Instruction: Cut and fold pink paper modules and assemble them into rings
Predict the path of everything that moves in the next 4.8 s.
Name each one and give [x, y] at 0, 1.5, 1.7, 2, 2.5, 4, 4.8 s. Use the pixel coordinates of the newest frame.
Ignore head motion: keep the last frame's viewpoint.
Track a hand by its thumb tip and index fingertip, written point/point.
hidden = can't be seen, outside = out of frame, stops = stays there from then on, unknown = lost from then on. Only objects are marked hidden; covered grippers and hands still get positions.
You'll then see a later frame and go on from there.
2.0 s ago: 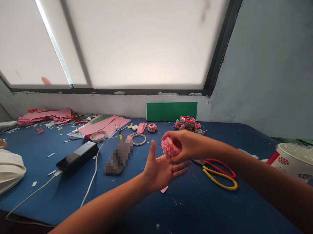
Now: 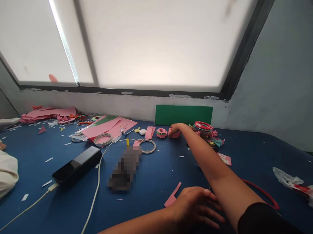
pink and green folded-paper ring: [161, 133] [161, 133] [161, 133] [159, 129] [239, 221] [233, 219] [231, 222]
left hand: [208, 192]/[217, 200] [205, 193]/[213, 195] [206, 195]/[215, 199] [193, 170]/[195, 177] outside/[248, 200] outside/[241, 210] outside/[247, 224]
right hand: [170, 134]/[171, 133] [157, 135]/[157, 134] [156, 135]/[156, 135] [160, 139]/[154, 130] outside/[222, 200] outside/[213, 190] outside/[210, 181]

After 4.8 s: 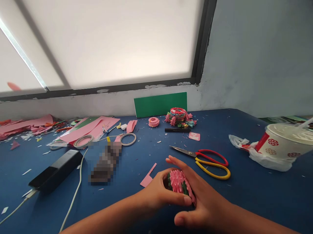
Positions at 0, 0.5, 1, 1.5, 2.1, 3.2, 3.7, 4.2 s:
pink and green folded-paper ring: [180, 185] [179, 184] [179, 190] [180, 196] [172, 139] [159, 100] stops
left hand: [193, 205]/[189, 183] [193, 204]/[188, 179] [190, 201]/[191, 186] [191, 208]/[193, 196] [167, 161]/[180, 166] [160, 124]/[155, 121] [161, 119]/[158, 119] [159, 118]/[157, 117]
right hand: [175, 227]/[169, 159] [170, 214]/[171, 156] [185, 220]/[163, 173] [183, 210]/[163, 186] [171, 154]/[162, 136] [158, 107]/[159, 102] stops

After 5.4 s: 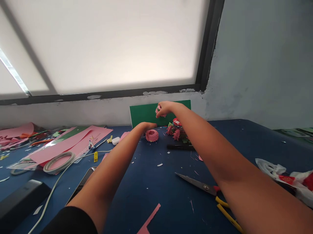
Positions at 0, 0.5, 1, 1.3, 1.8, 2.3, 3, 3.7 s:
pink and green folded-paper ring: [160, 110] [150, 128] [150, 130] [150, 131] [150, 131] [151, 129] stops
right hand: [157, 119]/[159, 114] [150, 136]/[150, 130] [149, 139]/[150, 133] [149, 141]/[150, 133] [148, 141]/[149, 133] unknown

